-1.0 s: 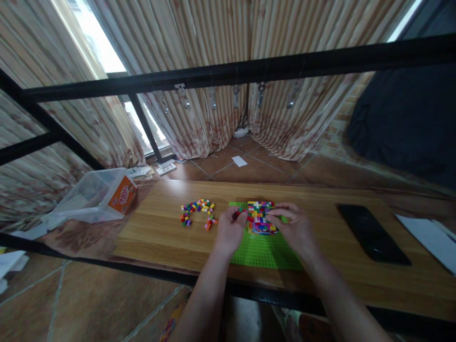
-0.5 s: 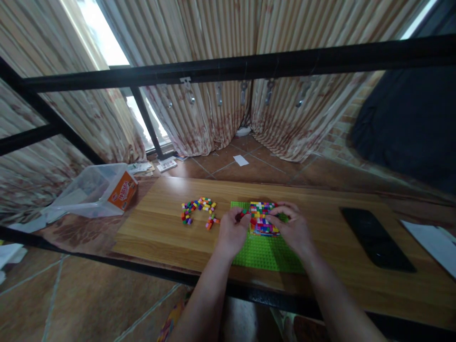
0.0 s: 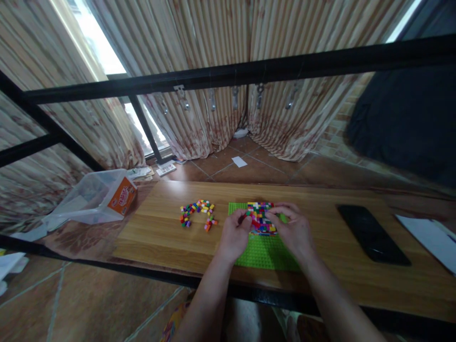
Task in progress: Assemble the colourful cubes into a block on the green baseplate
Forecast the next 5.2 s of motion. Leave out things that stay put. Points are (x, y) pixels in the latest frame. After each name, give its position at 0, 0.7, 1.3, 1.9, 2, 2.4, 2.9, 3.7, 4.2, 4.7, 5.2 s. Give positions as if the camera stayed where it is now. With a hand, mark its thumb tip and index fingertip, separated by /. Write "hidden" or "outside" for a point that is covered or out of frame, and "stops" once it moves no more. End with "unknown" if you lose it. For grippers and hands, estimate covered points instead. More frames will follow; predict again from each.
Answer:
long red brick: (253, 219) (269, 229) (253, 221) (253, 223) (253, 224) (252, 223) (260, 226) (260, 222) (254, 222) stops
left hand: (254, 217)/(254, 219) (269, 221)/(265, 223) (252, 214)/(250, 216) (250, 216)/(250, 217) (250, 216)/(250, 217) (250, 217)/(250, 217) (259, 219)/(258, 216) (259, 212)/(257, 216) (253, 213)/(252, 216) stops
right hand: (267, 212)/(267, 214) (265, 221)/(263, 225) (269, 217)/(268, 219) (269, 216)/(269, 219) (270, 215)/(269, 219) (267, 210)/(273, 219) (265, 214)/(261, 219) (278, 215)/(275, 217) (272, 216)/(269, 220) (272, 216)/(271, 219) (271, 210)/(277, 212)

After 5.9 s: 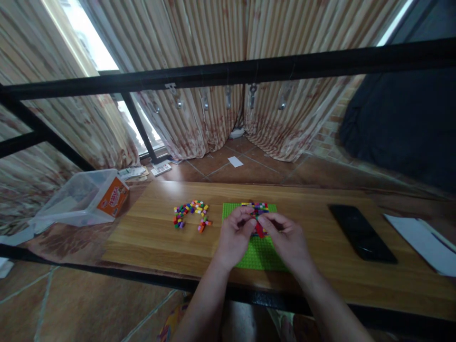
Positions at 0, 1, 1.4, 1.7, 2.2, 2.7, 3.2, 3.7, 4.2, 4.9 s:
long red brick: (259, 230) (247, 221) (246, 221) (245, 222) (246, 221) (260, 222) (275, 221) (260, 220) stops
left hand: (259, 220)/(256, 213) (244, 213)/(245, 211) (244, 213)/(245, 211) (244, 212)/(245, 211) (244, 213)/(245, 211) (259, 219)/(260, 215) (240, 212)/(242, 208) (240, 218)/(243, 212) (253, 218)/(243, 207) (255, 215)/(243, 205)
right hand: (260, 217)/(256, 220) (265, 214)/(265, 218) (268, 213)/(269, 216) (271, 210)/(271, 215) (265, 212)/(265, 214) (265, 226)/(260, 222) (279, 226)/(278, 222) (269, 223)/(263, 223) (269, 219)/(269, 219) (269, 216)/(269, 221)

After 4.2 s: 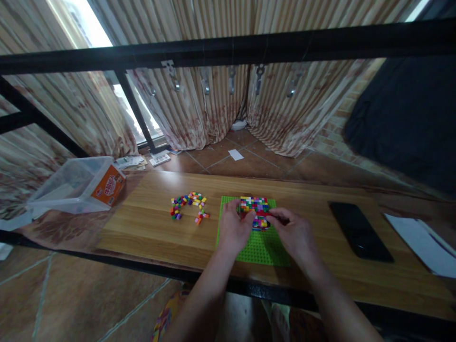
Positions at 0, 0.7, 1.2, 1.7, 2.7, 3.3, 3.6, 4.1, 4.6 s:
small lime green brick: hidden hidden hidden hidden (253, 209) (283, 207) (273, 208) (248, 210) hidden
left hand: (251, 212)/(242, 201) (253, 210)/(242, 199) (253, 209)/(239, 198) (200, 217)/(206, 209) (238, 210)/(241, 206) (235, 207)/(236, 203) (236, 211)/(239, 207) (240, 212)/(243, 209) (244, 212)/(243, 207)
right hand: (268, 214)/(267, 214) (268, 211)/(268, 216) (269, 211)/(270, 216) (266, 206)/(265, 208) (255, 214)/(251, 207) (285, 208)/(283, 206) (273, 209)/(271, 208) (252, 213)/(249, 212) (254, 210)/(254, 209)

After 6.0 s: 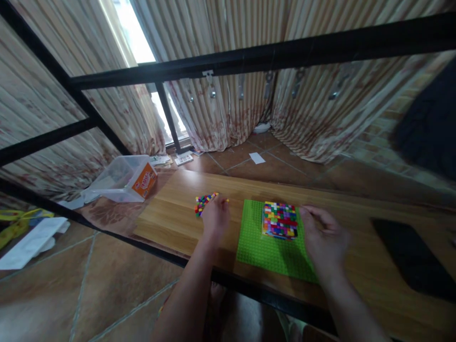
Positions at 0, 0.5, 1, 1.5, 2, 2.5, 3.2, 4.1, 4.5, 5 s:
pile of loose colourful bricks: (208, 202) (208, 202) (208, 202) (208, 202) (208, 202) (208, 202) (208, 202) (208, 202) (218, 203) hidden
small yellow brick: hidden hidden (305, 213) (299, 218) (297, 218) (296, 218) hidden hidden hidden hidden
left hand: (226, 204)/(231, 204) (290, 221)/(284, 216) (280, 208)/(277, 211) (277, 208)/(273, 209) (276, 210)/(272, 209) (275, 210)/(273, 210) (269, 214)/(268, 214) (224, 202)/(225, 196) (201, 198)/(202, 190) (212, 204)/(219, 202)
right hand: (303, 210)/(300, 211) (283, 225)/(275, 216) (306, 217)/(298, 214) (299, 220)/(294, 217) (298, 221)/(295, 219) (296, 220)/(297, 218) (293, 220)/(297, 218) unknown

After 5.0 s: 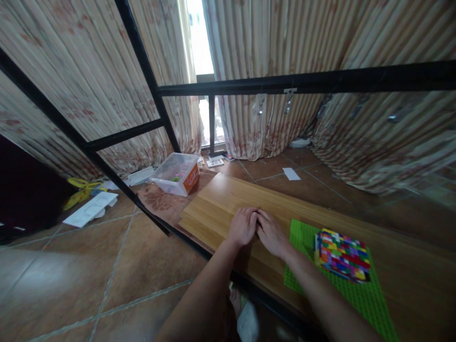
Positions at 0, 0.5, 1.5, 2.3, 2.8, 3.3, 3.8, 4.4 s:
left hand: (256, 214)/(262, 213) (258, 226)/(265, 222) (280, 265)/(274, 260) (375, 285)/(346, 276) (316, 242)/(311, 243) (311, 244)/(317, 247) (323, 255)/(338, 251) (325, 255)/(334, 250)
right hand: (256, 224)/(247, 216) (262, 234)/(255, 226) (286, 258)/(280, 258) (354, 273)/(335, 264) (364, 260)/(349, 255) (335, 250)/(329, 247) (339, 248)/(332, 246) (344, 260)/(326, 248)

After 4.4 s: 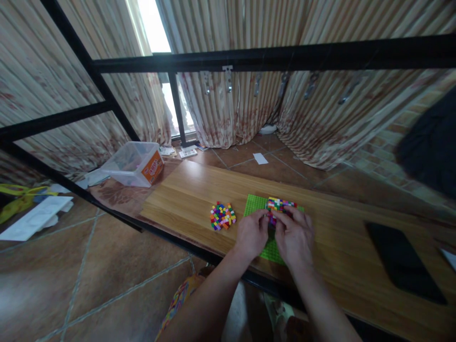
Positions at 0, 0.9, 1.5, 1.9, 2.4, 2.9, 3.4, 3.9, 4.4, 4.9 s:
small yellow brick: hidden hidden hidden hidden hidden hidden (234, 217) (250, 213) (272, 211) (269, 215)
left hand: (267, 219)/(274, 214) (273, 211)/(271, 210) (273, 212)/(269, 211) (275, 208)/(270, 213) (215, 190)/(217, 196) (215, 191)/(217, 197) (225, 194)/(225, 201) (252, 210)/(250, 211) (267, 213)/(268, 213) (264, 218)/(271, 214)
right hand: (281, 220)/(271, 214) (293, 218)/(285, 211) (292, 219)/(285, 214) (292, 219)/(286, 214) (238, 226)/(233, 222) (232, 222)/(228, 216) (233, 219)/(230, 214) (247, 215)/(252, 197) (276, 214)/(271, 212) (273, 214)/(271, 214)

